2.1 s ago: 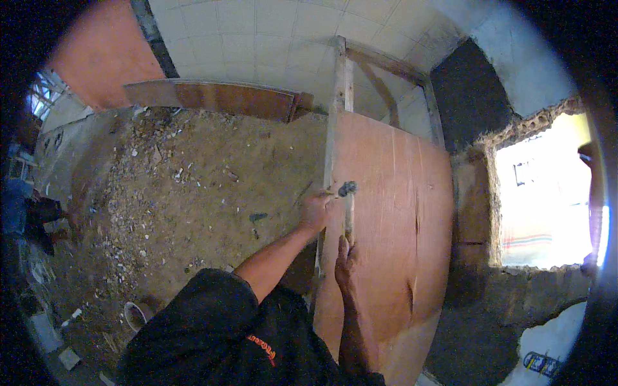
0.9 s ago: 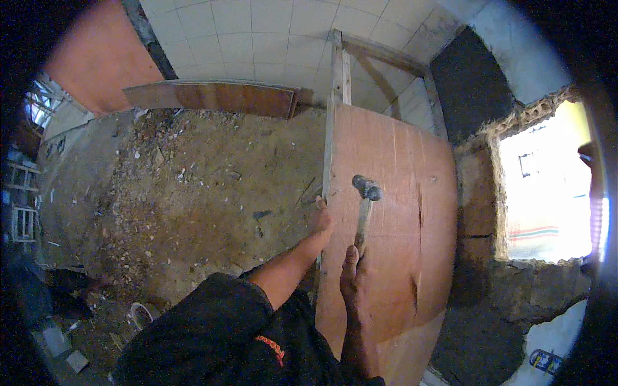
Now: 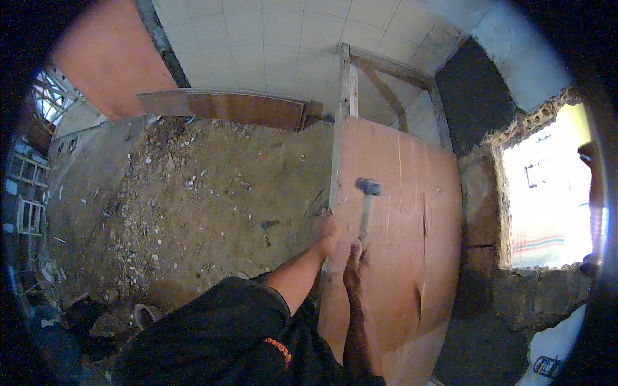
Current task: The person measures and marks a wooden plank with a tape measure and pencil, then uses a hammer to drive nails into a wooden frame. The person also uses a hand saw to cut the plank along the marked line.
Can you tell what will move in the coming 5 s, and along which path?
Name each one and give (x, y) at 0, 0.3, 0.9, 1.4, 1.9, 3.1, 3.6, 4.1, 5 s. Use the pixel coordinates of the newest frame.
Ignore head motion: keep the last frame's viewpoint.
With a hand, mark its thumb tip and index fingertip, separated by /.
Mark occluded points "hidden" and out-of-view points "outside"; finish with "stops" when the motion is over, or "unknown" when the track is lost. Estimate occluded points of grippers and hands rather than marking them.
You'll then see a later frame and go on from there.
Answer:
claw hammer with wooden handle: (366, 212) (355, 219) (376, 282) (361, 340) (385, 324) (378, 300) (364, 306) (366, 304) (382, 312)
left hand: (336, 218)/(333, 217) (329, 209)/(328, 220) (336, 203)/(332, 212) (352, 196)/(344, 207) (355, 215)/(341, 224) (352, 212)/(334, 200) (315, 230)/(303, 219) (219, 296)/(217, 289) (185, 202)/(184, 202)
right hand: (354, 245)/(356, 243) (354, 244)/(353, 239) (362, 277)/(358, 279) (377, 243)/(375, 253) (391, 309)/(379, 312) (371, 321)/(381, 324) (362, 326)/(372, 327) (361, 323)/(375, 322) (292, 298)/(297, 301)

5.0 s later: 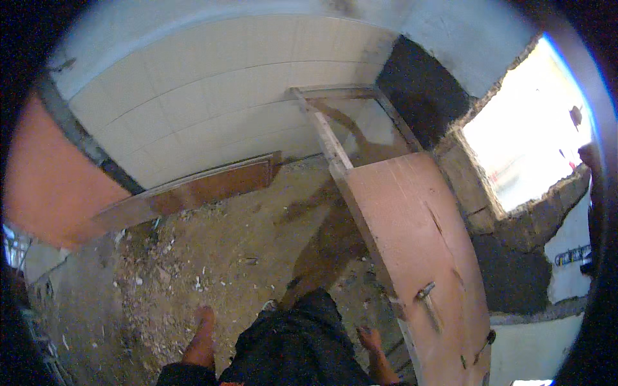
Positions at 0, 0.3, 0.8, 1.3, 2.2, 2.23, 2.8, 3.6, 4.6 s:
left hand: (210, 308)/(208, 308) (220, 291)/(219, 291) (214, 248)/(212, 253) (214, 231)/(213, 233) (234, 234)/(236, 232) (237, 236)/(239, 233) (260, 263)/(264, 260) (260, 260)/(259, 256) (286, 241)/(285, 237)
right hand: (357, 332)/(360, 332) (330, 323)/(334, 321) (330, 233)/(330, 226) (315, 246)/(320, 254) (239, 320)/(235, 323) (242, 322)/(239, 324) (239, 331)/(234, 327) (247, 336)/(240, 334) (268, 341)/(260, 339)

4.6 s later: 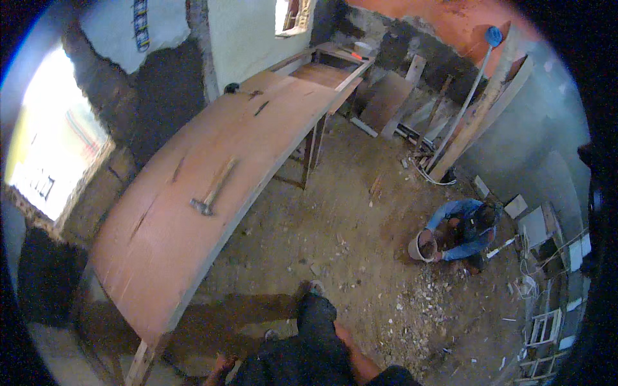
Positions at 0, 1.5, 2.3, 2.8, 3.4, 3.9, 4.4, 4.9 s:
black tape measure: (232, 88) (232, 88) (232, 88) (232, 92) (358, 69) (360, 69) (358, 62) (362, 61)
left hand: (235, 354)/(232, 355) (289, 106)/(286, 110) (234, 106)/(229, 109) (233, 95)/(228, 99) (345, 74)/(351, 83) (354, 74)/(356, 81) (338, 67)/(344, 72) (330, 80)/(335, 84)
right hand: (331, 322)/(333, 325) (378, 193)/(378, 199) (388, 139)/(388, 143) (390, 157)/(393, 161) (355, 74)/(350, 77) (358, 73)/(358, 75) (361, 69)/(356, 71) (367, 69)/(362, 69)

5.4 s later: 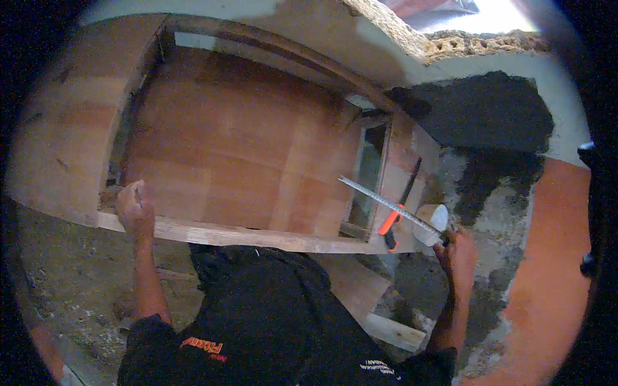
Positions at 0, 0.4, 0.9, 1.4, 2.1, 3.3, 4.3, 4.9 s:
black tape measure: (447, 238) (442, 211) (434, 240) (425, 234) stops
left hand: (139, 187)/(137, 187) (111, 183)/(111, 187) (113, 181)/(112, 186) (113, 181)/(113, 185) (115, 180)/(114, 184) (117, 178)/(116, 182) stops
right hand: (441, 249)/(447, 238) (439, 224)/(441, 212) (428, 249)/(430, 238) (418, 245)/(422, 234) (414, 243)/(420, 230) (417, 240)/(423, 230) stops

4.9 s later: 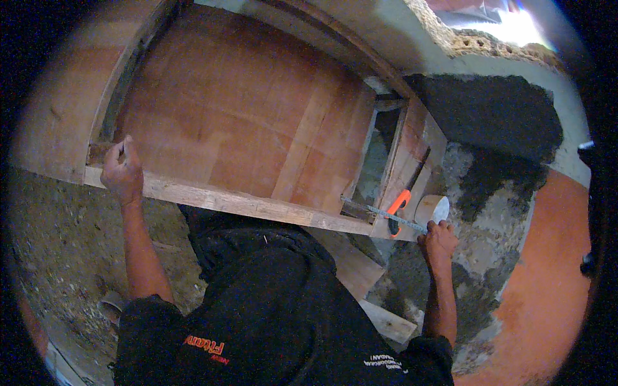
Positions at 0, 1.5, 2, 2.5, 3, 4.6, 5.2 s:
black tape measure: (433, 234) (228, 234) (195, 264) (214, 312) (209, 307) (46, 295) hidden
pale rectangular plywood piece: (354, 266) (354, 266) (354, 266) (326, 262) (326, 262) (22, 201) hidden
left hand: (128, 138)/(125, 143) (214, 205)/(231, 210) (185, 229)/(206, 241) (188, 294)/(211, 296) (178, 297)/(199, 296) (41, 302)/(39, 294) unknown
right hand: (425, 240)/(432, 230) (225, 247)/(230, 225) (337, 264)/(346, 264) (346, 277)/(351, 284) (337, 266)/(342, 267) (68, 143)/(78, 142) (53, 120)/(62, 124)

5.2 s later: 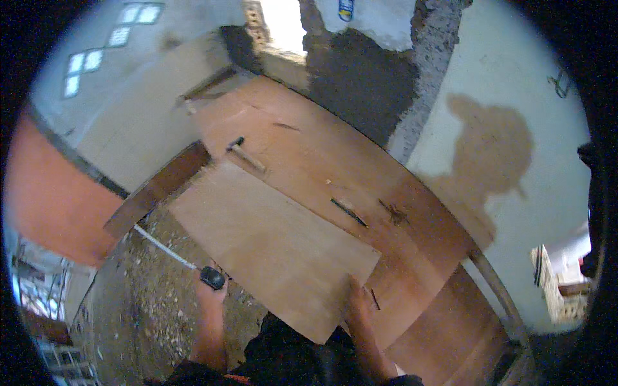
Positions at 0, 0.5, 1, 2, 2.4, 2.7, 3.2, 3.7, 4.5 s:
black tape measure: (212, 278) (219, 229) (213, 240) (240, 320) (243, 312) stops
pale rectangular plywood piece: (273, 243) (270, 210) (263, 204) stops
dark pencil: (349, 212) (349, 212) (349, 212) (366, 200) (351, 209) (337, 217) (320, 224) (343, 227) (288, 237)
left hand: (196, 271)/(208, 264) (204, 219)/(215, 219) (200, 223)/(213, 230) (253, 304)/(252, 319) (256, 296)/(253, 312) (257, 297)/(255, 311) (252, 298)/(258, 301) stops
right hand: (352, 279)/(348, 282) (321, 268)/(338, 277) (371, 245)/(378, 237) (377, 217)/(379, 212) (367, 221)/(369, 218) (351, 226)/(358, 219) (339, 237)/(349, 220) (362, 221)/(365, 216) (303, 256)/(308, 254)

